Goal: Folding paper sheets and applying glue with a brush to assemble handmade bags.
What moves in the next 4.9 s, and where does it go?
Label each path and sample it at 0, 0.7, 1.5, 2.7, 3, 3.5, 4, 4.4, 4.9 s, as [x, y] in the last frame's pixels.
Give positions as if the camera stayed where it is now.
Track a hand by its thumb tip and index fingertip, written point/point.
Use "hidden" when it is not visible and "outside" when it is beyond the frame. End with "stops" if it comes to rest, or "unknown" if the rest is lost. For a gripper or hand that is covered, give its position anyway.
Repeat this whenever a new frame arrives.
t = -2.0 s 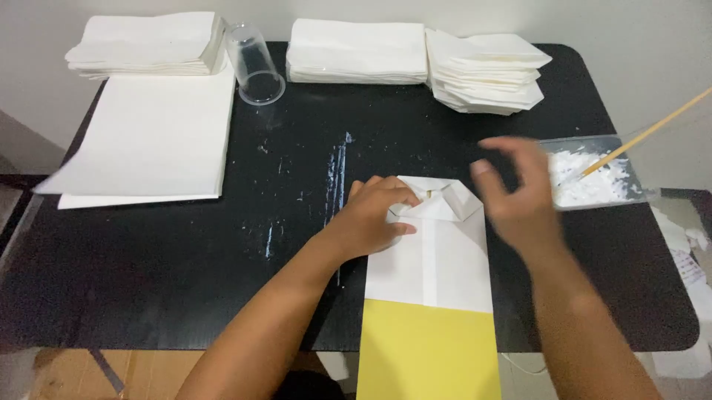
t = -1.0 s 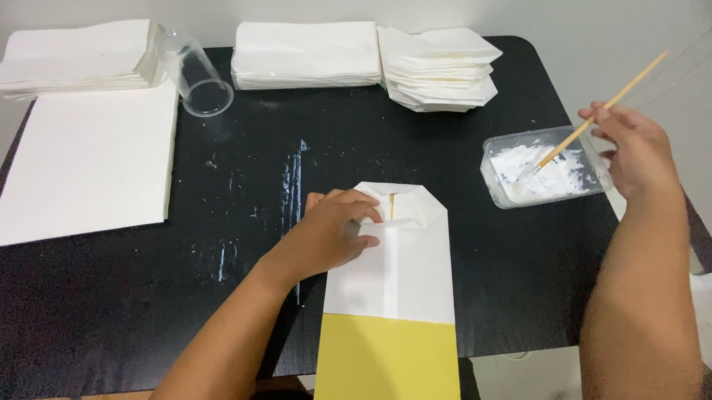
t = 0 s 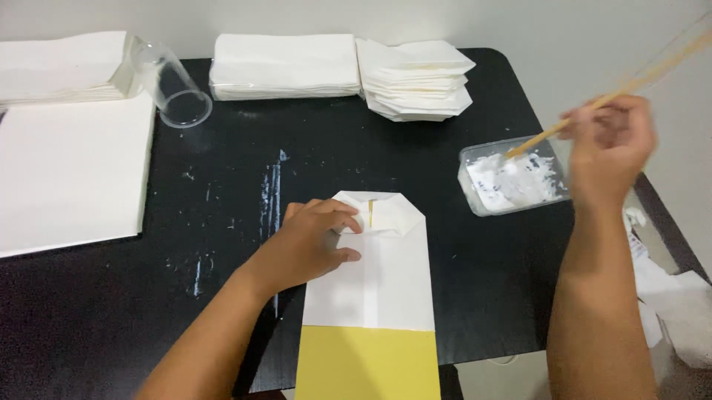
long wooden glue brush: [610, 97] [524, 125] [458, 147] [442, 156] [451, 155] [442, 158] [448, 155] [432, 161] [453, 151]
left hand: [355, 261]/[358, 240] [336, 260]/[351, 238] [324, 257]/[334, 240] [324, 259]/[331, 238] [325, 257]/[330, 239] [325, 258]/[331, 239] [324, 258]/[330, 239] [324, 259]/[330, 238] [336, 258]/[327, 230]
right hand: [581, 107]/[598, 107] [540, 112]/[544, 115] [438, 158]/[450, 154] [419, 176]/[429, 168] [433, 176]/[445, 165] [429, 180]/[436, 169] [436, 172]/[445, 164] [419, 175]/[428, 168] [442, 161]/[453, 153]

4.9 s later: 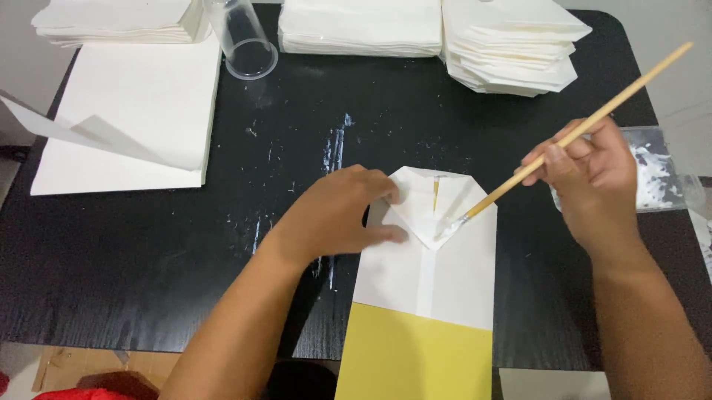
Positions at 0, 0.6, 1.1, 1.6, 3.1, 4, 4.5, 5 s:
long wooden glue brush: [567, 138] [600, 137] [569, 141] [576, 139] [587, 137] [593, 158] [582, 142] [588, 134]
left hand: [401, 240]/[392, 208] [427, 244]/[442, 232] [424, 241]/[439, 231] [423, 242]/[436, 230] [418, 246]/[434, 191] [421, 244]/[447, 214] [420, 241]/[439, 228] [421, 242]/[439, 228]
right hand: [545, 147]/[559, 139] [587, 137]/[598, 128] [547, 151]/[557, 140] [553, 147]/[565, 137] [529, 157]/[550, 148] [565, 162]/[581, 156] [546, 158]/[564, 146] [552, 149]/[568, 145]

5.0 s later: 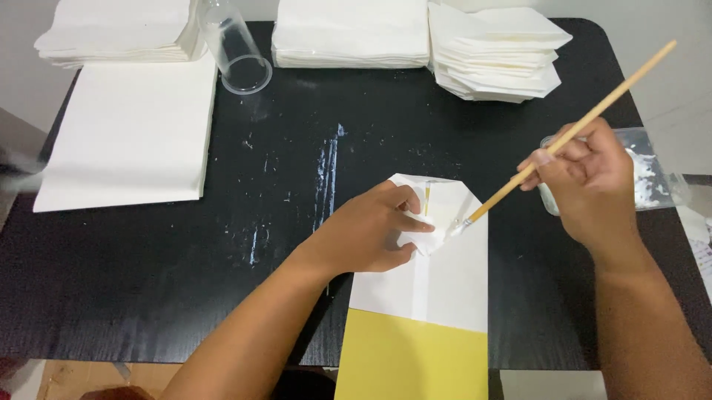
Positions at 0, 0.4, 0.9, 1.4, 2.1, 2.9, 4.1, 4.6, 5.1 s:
long wooden glue brush: [563, 138] [711, 140] [686, 121] [669, 135] stops
white paper bag with yellow insert: [419, 298] [420, 299] [420, 300] [420, 302] [420, 297] [420, 300] [432, 286] stops
left hand: [414, 246]/[431, 232] [414, 246]/[436, 219] [419, 242]/[429, 217] [423, 234]/[428, 214] [413, 232]/[430, 211] [406, 222]/[431, 212] [407, 227]/[411, 210] [424, 230]/[417, 185] [401, 228]/[397, 203]
right hand: [536, 152]/[551, 148] outside [663, 121]/outside outside [448, 239]/[446, 222] [450, 223]/[451, 188] [442, 214]/[437, 204] [438, 213]/[429, 197] [441, 213]/[441, 200]

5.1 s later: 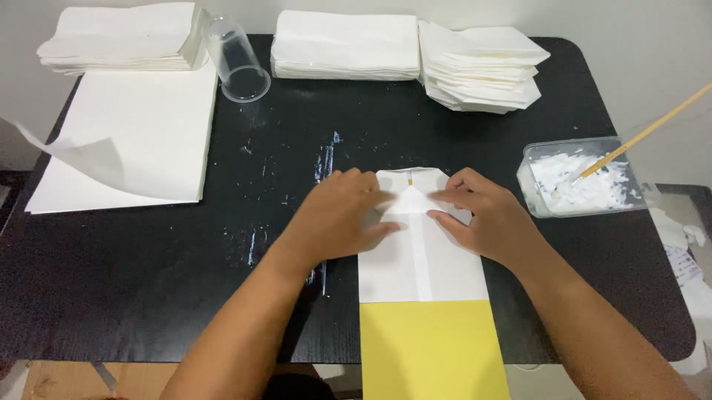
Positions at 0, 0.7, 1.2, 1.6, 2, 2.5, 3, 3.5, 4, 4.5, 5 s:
long wooden glue brush: [636, 138] [636, 138] [636, 138] [636, 138] [636, 138] [636, 138] [636, 138] [636, 138] [636, 138] outside [704, 129]
left hand: [397, 227]/[393, 204] [383, 218]/[383, 210] [377, 221]/[385, 220] [377, 223]/[386, 220] [376, 224]/[385, 214] [387, 225]/[404, 197] [393, 227]/[389, 214] [398, 225]/[390, 203] [401, 222]/[370, 229] [395, 222]/[389, 203] [394, 229]/[396, 196]
right hand: [434, 214]/[434, 202] [431, 223]/[429, 212] [432, 210]/[428, 192] [447, 214]/[446, 216] [453, 232]/[450, 234] [443, 226]/[432, 211] [447, 216]/[438, 204] [447, 206]/[447, 208] [711, 126]/outside [708, 122]/outside [668, 131]/[677, 130]

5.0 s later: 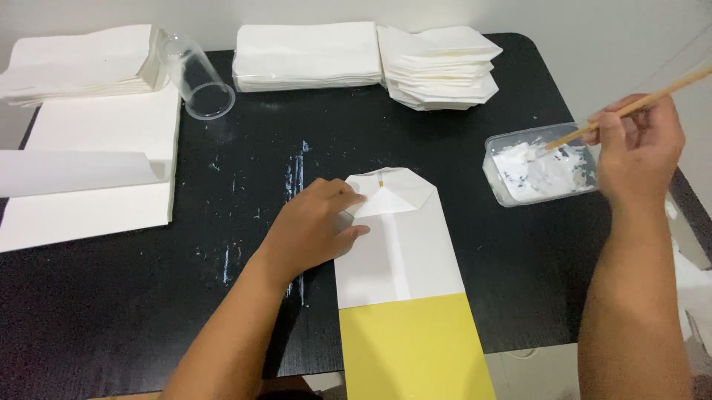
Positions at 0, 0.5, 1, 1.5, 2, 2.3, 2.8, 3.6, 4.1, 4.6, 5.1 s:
long wooden glue brush: [629, 108] [621, 110] [606, 118] [500, 160] [472, 169] [485, 166] [476, 148] [485, 141] [502, 137] [497, 141] [492, 141]
left hand: [363, 232]/[362, 199] [369, 240]/[367, 200] [389, 238]/[381, 184] [389, 236]/[383, 195] [388, 232]/[386, 199] [387, 232]/[385, 201] [388, 230]/[386, 199] [387, 231]/[385, 200] [403, 223]/[385, 178] [415, 231]/[402, 181] [415, 231]/[401, 181]
right hand: [608, 113]/[615, 110] [605, 109]/[607, 109] [633, 95]/[637, 103] [462, 160]/[467, 151] [435, 172]/[435, 161] [450, 164]/[451, 154] [448, 152]/[448, 146] [459, 139]/[461, 136] [485, 129]/[493, 127] [466, 137]/[473, 130] [458, 141]/[466, 131]

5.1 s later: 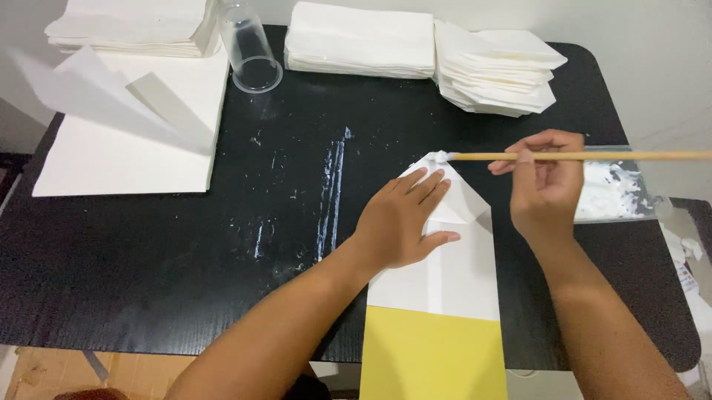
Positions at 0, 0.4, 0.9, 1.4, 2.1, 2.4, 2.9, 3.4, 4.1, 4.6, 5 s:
long wooden glue brush: [576, 156] [568, 153] [573, 166] [557, 197] [571, 201] [578, 204] [580, 203] [585, 196] [557, 172] [585, 184] [673, 167]
left hand: [457, 236]/[449, 183] [457, 235]/[448, 183] [457, 235]/[448, 182] [457, 233]/[448, 182] [455, 232]/[446, 181] [457, 236]/[441, 181] [457, 236]/[442, 181] [458, 234]/[441, 179] [448, 244]/[437, 198] [448, 243]/[438, 199] [437, 230]/[439, 201]
right hand: [520, 150]/[532, 141] [515, 147]/[525, 140] [517, 157]/[529, 147] [511, 182]/[496, 181] [530, 184]/[517, 190] [523, 218]/[511, 202] [547, 190]/[526, 196] [545, 187]/[536, 193] [516, 155]/[522, 150] [546, 168]/[551, 154] outside/[698, 159]

